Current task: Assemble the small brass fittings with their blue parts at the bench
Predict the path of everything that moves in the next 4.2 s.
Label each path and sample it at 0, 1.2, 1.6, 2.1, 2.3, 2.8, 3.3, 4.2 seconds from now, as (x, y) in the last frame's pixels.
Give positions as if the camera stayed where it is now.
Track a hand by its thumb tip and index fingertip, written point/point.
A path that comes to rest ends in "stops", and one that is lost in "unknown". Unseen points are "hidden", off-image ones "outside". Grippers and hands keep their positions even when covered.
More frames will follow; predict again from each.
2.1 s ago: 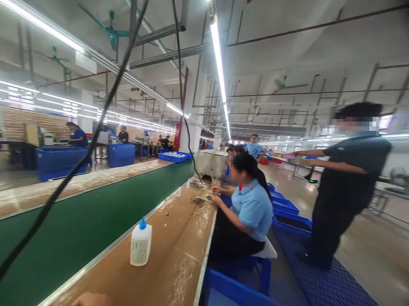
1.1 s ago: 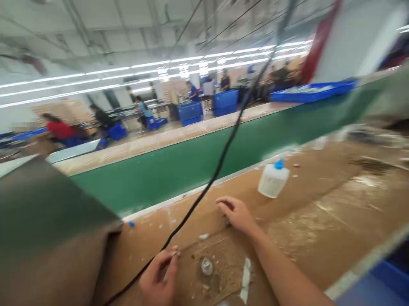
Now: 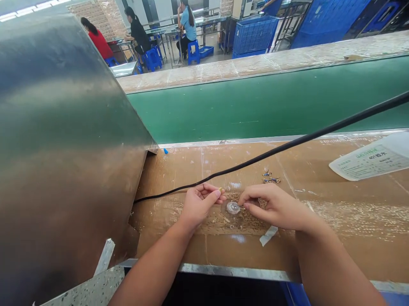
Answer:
small blue and brass fitting: (240, 205) (243, 200) (225, 190) (220, 190) (221, 189) (221, 190) (223, 190) (221, 199)
left hand: (226, 190)/(219, 193) (224, 194)/(221, 186) (218, 191)/(217, 184) (220, 189)/(218, 187) (220, 191)/(218, 188) (221, 192)/(219, 187) (221, 191)/(218, 189) (216, 195)/(221, 199)
right hand: (245, 203)/(241, 211) (251, 197)/(246, 203) (235, 193)/(228, 195) (229, 195)/(222, 195) (228, 194)/(221, 194) (228, 194)/(220, 193) (232, 192)/(227, 191) (229, 198)/(224, 198)

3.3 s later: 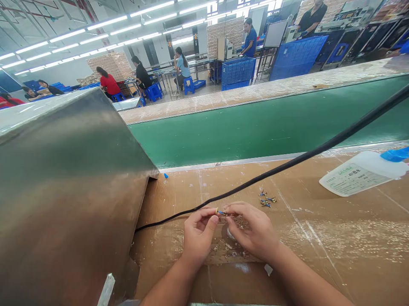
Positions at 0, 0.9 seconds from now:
small blue and brass fitting: (221, 213) (221, 223)
left hand: (220, 215)/(218, 212) (216, 219)/(221, 223)
right hand: (230, 216)/(224, 215) (227, 222)/(222, 223)

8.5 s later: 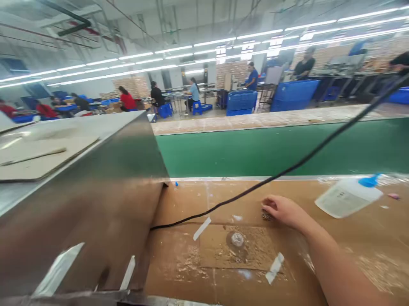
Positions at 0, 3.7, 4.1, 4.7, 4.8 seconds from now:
small blue and brass fitting: hidden hidden (252, 205) (245, 224) (246, 229)
right hand: (263, 206)/(262, 206) (260, 200)/(259, 205) (254, 204)/(250, 207) (249, 223)/(245, 228) (248, 226)/(246, 233)

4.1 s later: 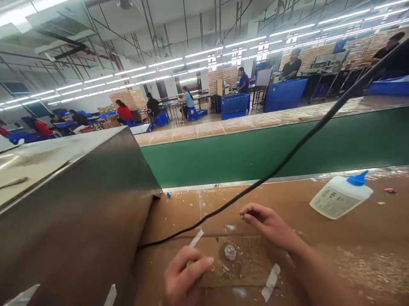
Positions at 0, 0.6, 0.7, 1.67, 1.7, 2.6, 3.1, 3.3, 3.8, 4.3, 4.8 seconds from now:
small blue and brass fitting: (242, 216) (237, 237) (238, 242) (235, 249) (235, 249) (226, 227) (217, 231) (216, 233) (216, 233) (217, 231) (220, 235)
right hand: (243, 214)/(241, 218) (240, 235)/(237, 241) (240, 239)/(238, 247) (237, 246)/(239, 256) (238, 247)/(240, 257) (231, 231)/(227, 232) (224, 239)/(217, 238) (223, 239)/(216, 236) (224, 238)/(217, 237) (227, 235)/(218, 232) (227, 237)/(221, 238)

